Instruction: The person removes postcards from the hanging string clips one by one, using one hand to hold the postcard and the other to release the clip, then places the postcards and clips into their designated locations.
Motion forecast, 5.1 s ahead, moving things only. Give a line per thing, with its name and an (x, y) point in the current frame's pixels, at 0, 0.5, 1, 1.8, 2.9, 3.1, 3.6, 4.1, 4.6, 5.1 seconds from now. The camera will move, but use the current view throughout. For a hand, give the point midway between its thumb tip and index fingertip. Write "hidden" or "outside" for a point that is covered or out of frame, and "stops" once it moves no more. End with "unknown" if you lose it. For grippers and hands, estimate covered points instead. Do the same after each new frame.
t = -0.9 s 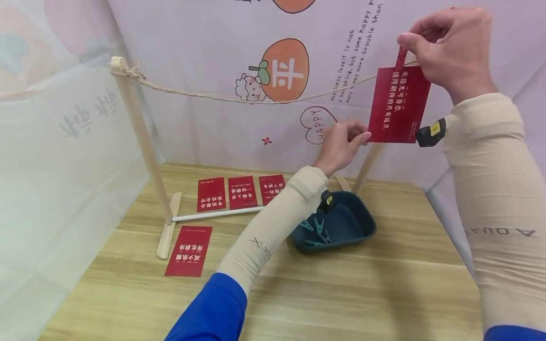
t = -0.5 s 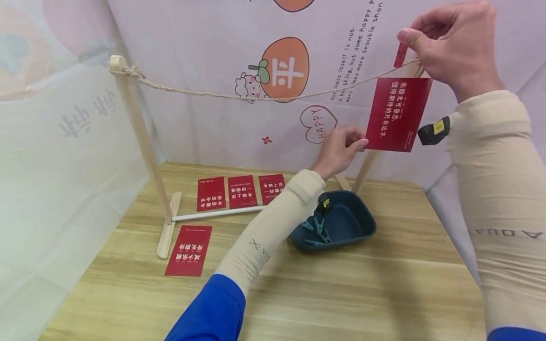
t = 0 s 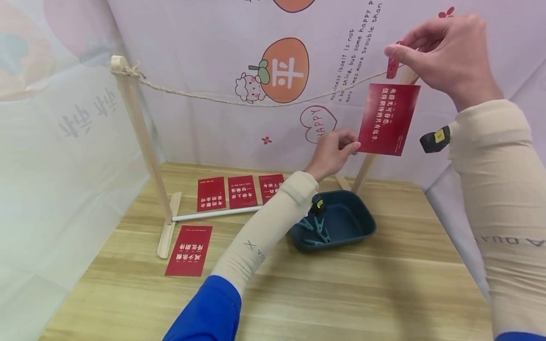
red postcard with white text: (388, 119) (376, 122) (371, 125) (353, 125) (327, 133) (321, 135) (310, 140) (301, 146) (293, 152) (285, 160)
red clothespin: (392, 64) (388, 75) (390, 85) (380, 110) (370, 141) (368, 145) (361, 155) (351, 169) (346, 180) (341, 187)
left hand: (366, 144) (356, 146) (351, 148) (336, 147) (312, 151) (308, 153) (297, 158) (290, 163) (282, 168) (273, 176)
right hand: (401, 45) (396, 58) (397, 68) (386, 96) (373, 131) (370, 137) (363, 149) (352, 163) (346, 173) (342, 180)

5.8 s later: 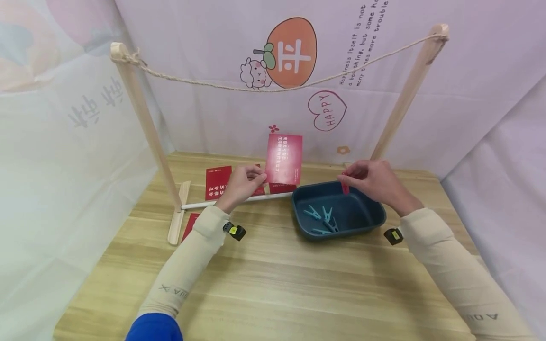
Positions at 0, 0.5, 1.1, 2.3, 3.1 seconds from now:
red postcard with white text: (284, 159) (275, 169) (264, 179) (253, 218) (252, 229)
red clothespin: (346, 186) (343, 191) (340, 196) (342, 202) (341, 202)
left hand: (272, 176) (263, 185) (251, 197) (239, 233) (238, 243)
right hand: (347, 179) (344, 185) (341, 191) (344, 197) (344, 199)

